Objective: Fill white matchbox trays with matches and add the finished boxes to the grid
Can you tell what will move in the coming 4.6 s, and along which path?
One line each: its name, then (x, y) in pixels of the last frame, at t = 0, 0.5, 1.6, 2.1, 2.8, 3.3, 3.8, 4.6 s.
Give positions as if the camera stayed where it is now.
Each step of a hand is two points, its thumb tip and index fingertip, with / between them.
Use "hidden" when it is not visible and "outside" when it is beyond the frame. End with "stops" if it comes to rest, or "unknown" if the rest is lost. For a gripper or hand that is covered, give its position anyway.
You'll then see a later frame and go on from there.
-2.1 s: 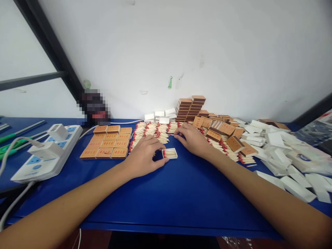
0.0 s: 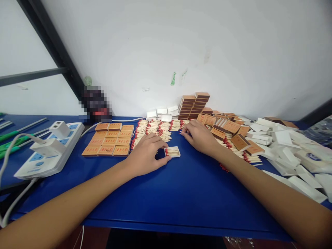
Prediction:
red-tipped match: hidden hidden hidden (185, 130) (179, 139) (172, 149) hidden hidden
right hand: (183, 132)/(184, 134) (183, 133)/(184, 137) (188, 129)/(190, 132) (188, 129)/(187, 131) (183, 138)/(184, 141) (176, 149)/(177, 151) (189, 132)/(189, 133) (187, 133)/(184, 133)

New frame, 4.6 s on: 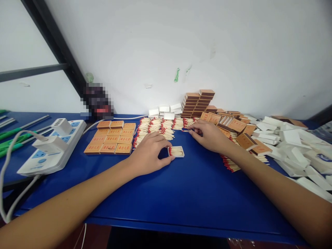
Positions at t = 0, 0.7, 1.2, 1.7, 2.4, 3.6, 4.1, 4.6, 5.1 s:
white matchbox tray: (176, 151) (176, 151) (176, 150) (176, 151) (177, 153) (174, 149) (176, 151) (185, 167) (177, 152)
red-tipped match: (187, 131) (184, 135) (178, 138) hidden hidden hidden hidden hidden hidden
red-tipped match: hidden hidden hidden hidden (172, 131) (175, 146) hidden hidden hidden
left hand: (174, 156)/(172, 150) (174, 156)/(171, 149) (174, 156)/(171, 149) (174, 157)/(172, 149) (175, 158)/(172, 152) (172, 154)/(169, 148) (174, 157)/(171, 151) (183, 173)/(180, 163) (175, 158)/(172, 151)
right hand: (190, 131)/(186, 132) (186, 134)/(188, 136) (183, 137)/(185, 141) (179, 139)/(180, 140) (175, 133)/(177, 136) (180, 149)/(180, 150) (182, 140)/(182, 143) (173, 143)/(172, 144) (184, 139)/(186, 142)

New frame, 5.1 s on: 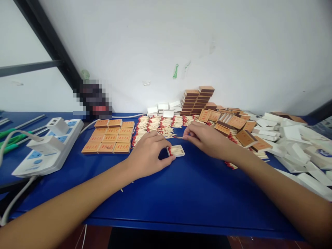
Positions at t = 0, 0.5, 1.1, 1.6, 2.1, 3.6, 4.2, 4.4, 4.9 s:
red-tipped match: (178, 137) (174, 146) hidden hidden hidden hidden hidden hidden hidden
red-tipped match: hidden hidden hidden (189, 127) (178, 135) hidden hidden hidden hidden
red-tipped match: hidden hidden hidden hidden hidden (179, 129) (181, 131) (174, 146) hidden
left hand: (174, 156)/(171, 150) (173, 156)/(170, 148) (174, 155)/(174, 146) (174, 155)/(173, 149) (174, 156)/(173, 149) (174, 156)/(174, 147) (173, 156)/(174, 141) (172, 156)/(175, 134) (172, 155)/(174, 135)
right hand: (184, 137)/(185, 140) (177, 148)/(182, 150) (193, 127)/(197, 132) (192, 127)/(194, 131) (181, 135)/(184, 137) (183, 129)/(185, 130) (185, 132)/(187, 136) (179, 144)/(182, 148) (176, 148)/(175, 150)

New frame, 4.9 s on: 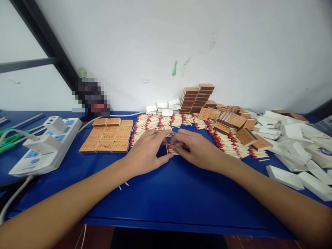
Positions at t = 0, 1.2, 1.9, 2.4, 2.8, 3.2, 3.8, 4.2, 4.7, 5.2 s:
white matchbox tray: (173, 150) (163, 133) (162, 133) (168, 140) (169, 145) (169, 144) (166, 142) (164, 132) stops
red-tipped match: (126, 183) (121, 175) hidden hidden hidden hidden hidden hidden hidden hidden
red-tipped match: (120, 187) (120, 187) (112, 197) (149, 171) (174, 154) (172, 151) hidden hidden hidden hidden
left hand: (170, 154)/(173, 134) (160, 135)/(160, 115) (160, 135)/(160, 116) (165, 144)/(168, 122) (166, 149)/(170, 128) (167, 150)/(170, 129) (165, 146)/(169, 126) (159, 137)/(161, 118) stops
right hand: (175, 146)/(173, 149) (128, 179)/(131, 173) (113, 197)/(120, 188) (170, 135)/(173, 137) (170, 140)/(174, 143) (170, 155)/(178, 151) (170, 144)/(170, 146) (144, 166)/(147, 165) (139, 167)/(143, 168) (137, 166)/(141, 166)

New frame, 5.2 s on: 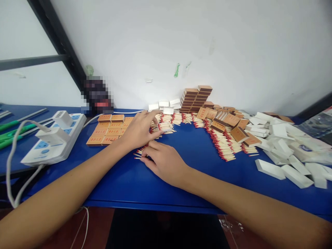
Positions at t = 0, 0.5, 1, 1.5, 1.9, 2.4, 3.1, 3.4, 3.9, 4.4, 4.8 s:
white matchbox tray: (165, 128) (165, 128) (164, 130) (169, 135) (169, 135) (169, 137) (170, 141) stops
red-tipped match: (139, 158) (141, 162) (159, 143) hidden hidden hidden hidden hidden hidden hidden hidden
left hand: (161, 131)/(163, 114) (161, 133)/(164, 115) (162, 135)/(166, 118) (166, 139)/(169, 120) (166, 140)/(169, 121) (166, 142)/(169, 123) (169, 145)/(168, 138) (170, 145)/(168, 141) (171, 146)/(169, 141) (170, 146)/(170, 137) (170, 145)/(171, 134)
right hand: (141, 159)/(144, 159) (146, 160)/(150, 160) (159, 146)/(161, 147) (173, 132)/(175, 134) (175, 134)/(178, 137) (175, 136)/(178, 139) (174, 136)/(173, 139) (174, 136)/(175, 139) stops

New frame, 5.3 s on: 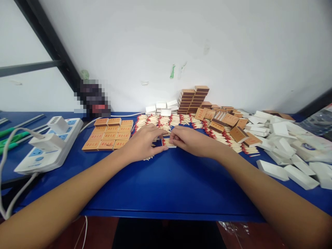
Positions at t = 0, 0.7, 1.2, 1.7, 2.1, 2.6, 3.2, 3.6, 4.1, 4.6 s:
white matchbox tray: (169, 143) (169, 143) (169, 144) (169, 143) (169, 143) (169, 144) (169, 143) (169, 144) (169, 143) (167, 135)
left hand: (167, 148)/(169, 136) (167, 148)/(167, 137) (167, 149)/(168, 137) (166, 149)/(169, 135) (168, 148)/(167, 141) (168, 148)/(167, 143) (168, 149)/(168, 139) (168, 149)/(168, 140) (168, 148)/(169, 138) (166, 141)/(167, 129)
right hand: (170, 141)/(174, 143) (177, 132)/(180, 136) (170, 140)/(173, 143) (170, 141)/(174, 144) (179, 129)/(182, 132) (177, 134)/(180, 136) (185, 105)/(187, 109) (197, 91)/(198, 85) (196, 114)/(201, 111) unknown

